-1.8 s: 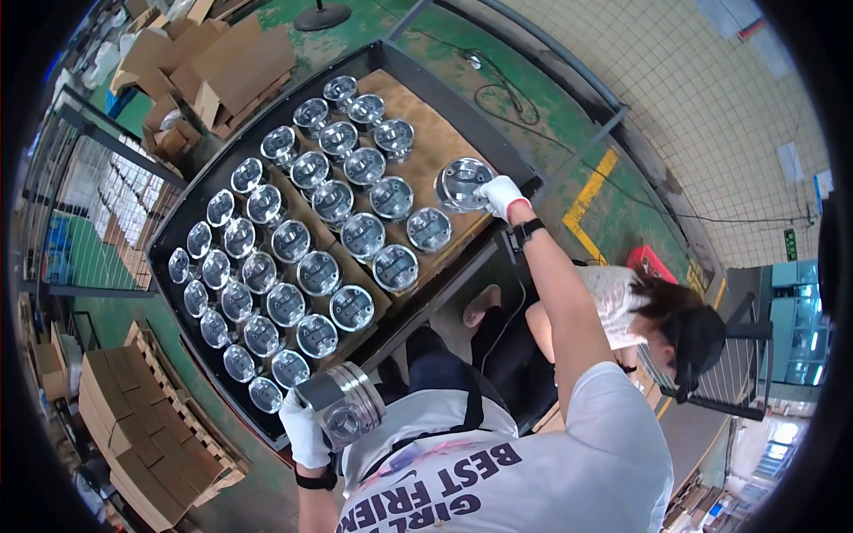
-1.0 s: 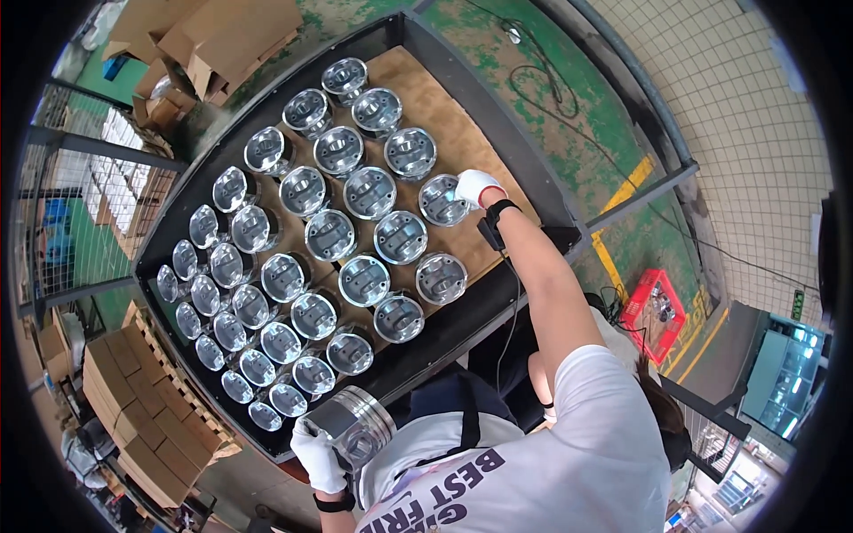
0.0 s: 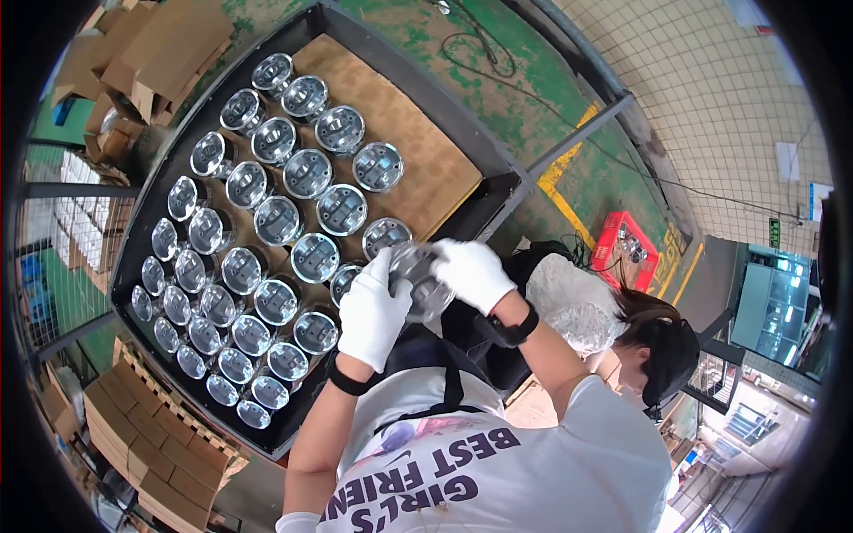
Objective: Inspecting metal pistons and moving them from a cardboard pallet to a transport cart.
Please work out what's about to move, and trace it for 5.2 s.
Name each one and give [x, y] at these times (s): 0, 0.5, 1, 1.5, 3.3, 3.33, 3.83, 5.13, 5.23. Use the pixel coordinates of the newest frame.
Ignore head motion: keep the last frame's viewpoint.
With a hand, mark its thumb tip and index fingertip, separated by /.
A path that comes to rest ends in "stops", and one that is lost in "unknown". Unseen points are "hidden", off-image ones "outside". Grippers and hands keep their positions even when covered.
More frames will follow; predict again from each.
shiny metal piston: [418, 280] [435, 201] [426, 201] [423, 203] hidden hidden hidden hidden hidden
left hand: [403, 284]/[387, 255] [336, 346]/[326, 332] [327, 355]/[319, 342] [330, 367]/[322, 353] [467, 478]/[470, 471] [467, 479]/[469, 473] [457, 497]/[457, 491] outside outside
right hand: [437, 265]/[439, 256] [446, 200]/[454, 203] [437, 202]/[441, 201] [440, 206]/[451, 205] [447, 506]/[445, 503] [445, 507]/[443, 503] [424, 511]/[420, 506] outside outside

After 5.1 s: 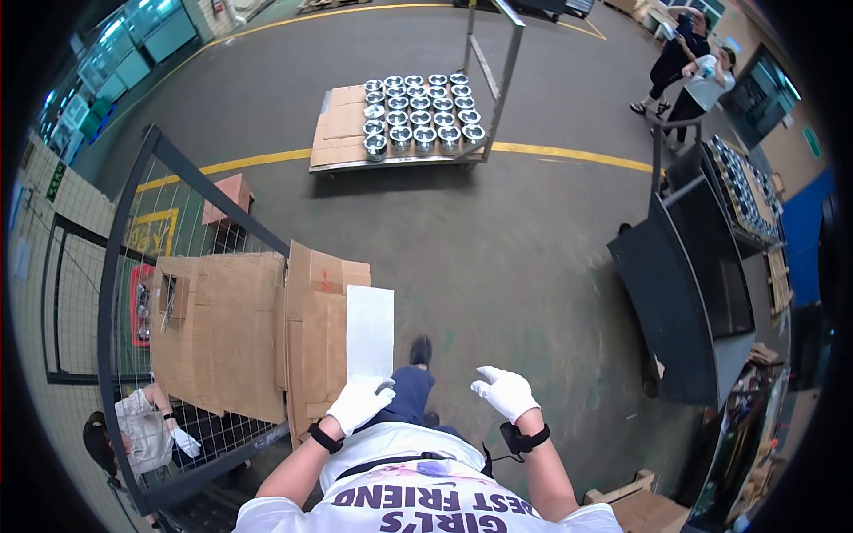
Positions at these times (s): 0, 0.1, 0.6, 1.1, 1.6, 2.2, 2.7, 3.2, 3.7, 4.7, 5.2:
large cardboard sheet marked 4: [243, 340] [243, 340] [243, 340] [243, 340] [243, 340] [243, 340] [243, 340] [243, 340] [243, 340] [262, 347] [274, 362]
left hand: [392, 392]/[392, 384] [397, 365]/[397, 357] [366, 212]/[366, 211] [324, 162]/[321, 168] [266, 159]/[264, 166] [216, 191]/[219, 200] [223, 222]/[228, 229] [200, 253]/[206, 257] [219, 228]/[225, 229] [202, 237]/[206, 252] [198, 243]/[201, 244]
right hand: [477, 384]/[483, 370] [475, 360]/[481, 346] [427, 188]/[430, 183] [355, 112]/[352, 112] [277, 123]/[275, 126] [198, 162]/[200, 168] [182, 223]/[187, 223] [180, 249]/[184, 248] [208, 269]/[210, 274] [174, 247]/[177, 248] [176, 281]/[188, 278]

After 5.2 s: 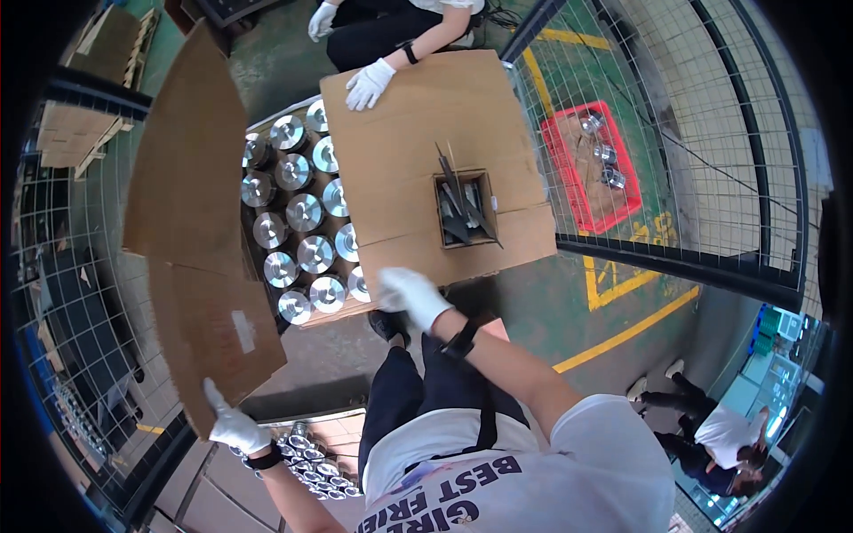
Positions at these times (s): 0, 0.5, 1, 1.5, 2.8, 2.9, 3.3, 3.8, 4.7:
large cardboard sheet marked 4: [193, 233] [166, 307] [175, 333] [182, 359] hidden hidden hidden [138, 132] [237, 58]
small cardboard box of tools: [464, 208] [457, 210] [445, 216] [416, 227] [321, 231] stops
left hand: [204, 383]/[187, 385] [142, 466]/[131, 459] [154, 511]/[141, 500] outside unknown
right hand: [383, 274]/[376, 281] [463, 237]/[458, 238] [448, 246]/[443, 248] [425, 255]/[424, 260] [402, 287]/[397, 313] [428, 290]/[426, 316] [475, 268]/[463, 293] [477, 260]/[464, 271] [476, 259]/[459, 273]

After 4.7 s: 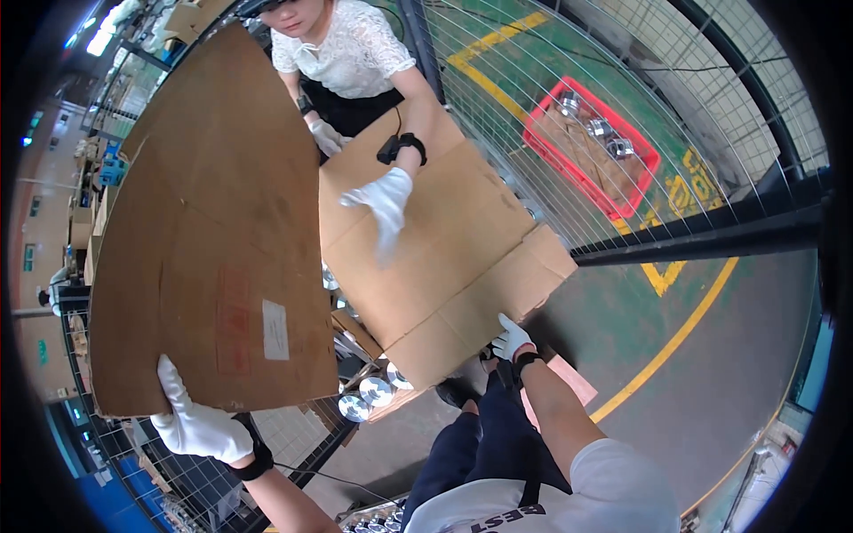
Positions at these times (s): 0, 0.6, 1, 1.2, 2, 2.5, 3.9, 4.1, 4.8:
large cardboard sheet marked 4: [213, 233] [354, 251] [333, 218] [210, 263] [210, 263] [210, 263] [210, 263] [210, 263] hidden
large plain cardboard sheet: [433, 247] [451, 240] [449, 244] [439, 244] [423, 227] [420, 227] [384, 205] [366, 221] [330, 259]
left hand: [164, 371]/[154, 358] [322, 381]/[306, 362] [370, 359]/[352, 335] [405, 381]/[401, 363] [417, 443]/[413, 433] [425, 447]/[421, 438] [410, 467]/[407, 461] [397, 484]/[396, 475] [261, 491]/[285, 456]
right hand: [501, 313]/[495, 329] [506, 311]/[498, 324] [503, 310]/[501, 308] [495, 305]/[495, 299] [481, 282]/[489, 281] [469, 281]/[475, 281] [450, 240]/[446, 229] [425, 265]/[421, 244] [319, 359]/[310, 315]

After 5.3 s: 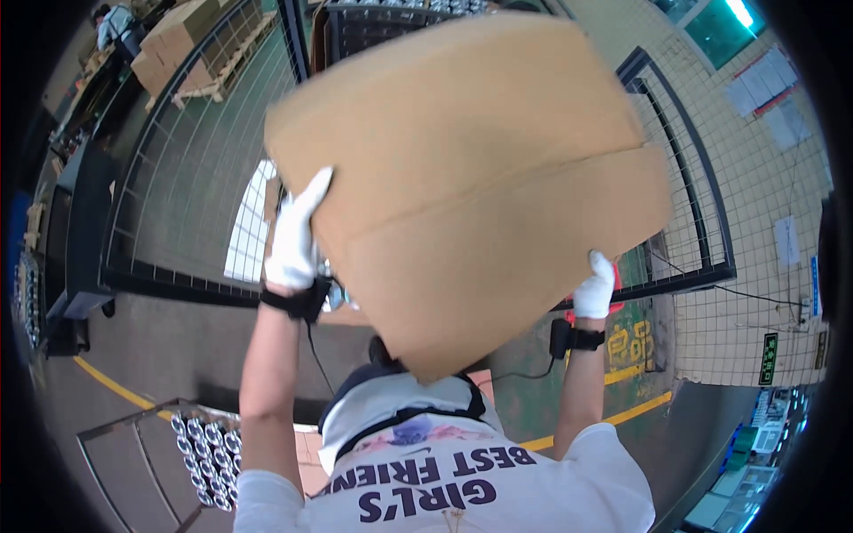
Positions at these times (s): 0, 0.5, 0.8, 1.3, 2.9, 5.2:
large plain cardboard sheet: [467, 187] [444, 133] [260, 147] [126, 191] [225, 132] hidden
narrow cardboard strip: hidden hidden [341, 256] [305, 260] [308, 229] [498, 270]
left hand: [325, 174]/[332, 152] [156, 30]/outside unknown
right hand: [594, 253]/[586, 231] [616, 97]/[600, 78] outside outside outside [533, 256]/[531, 253]

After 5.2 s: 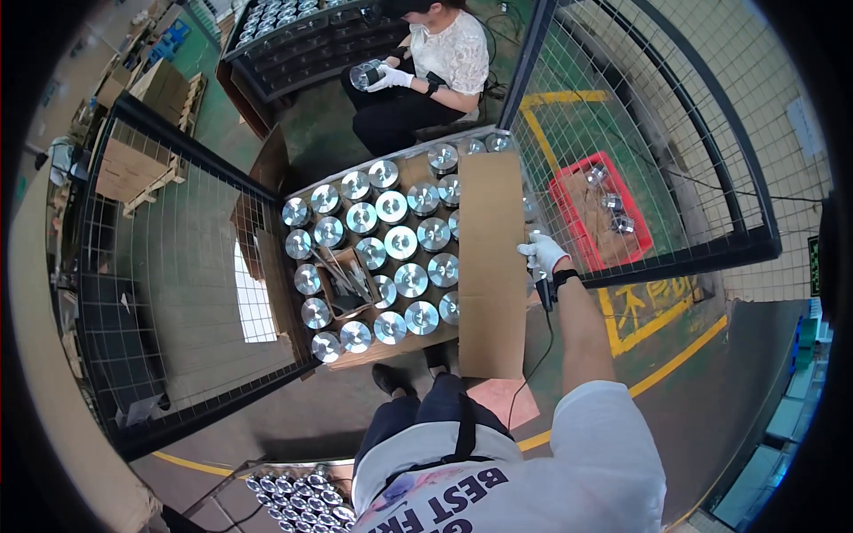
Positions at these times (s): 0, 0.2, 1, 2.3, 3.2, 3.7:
large plain cardboard sheet: hidden hidden hidden [169, 286] [211, 325] [211, 325]
narrow cardboard strip: [490, 264] [487, 251] [482, 218] [469, 227] stops
right hand: [519, 245]/[517, 241] [512, 231]/[510, 226] [494, 306]/[496, 308] [463, 400]/[474, 394] [459, 405]/[465, 400] [451, 411]/[457, 400]

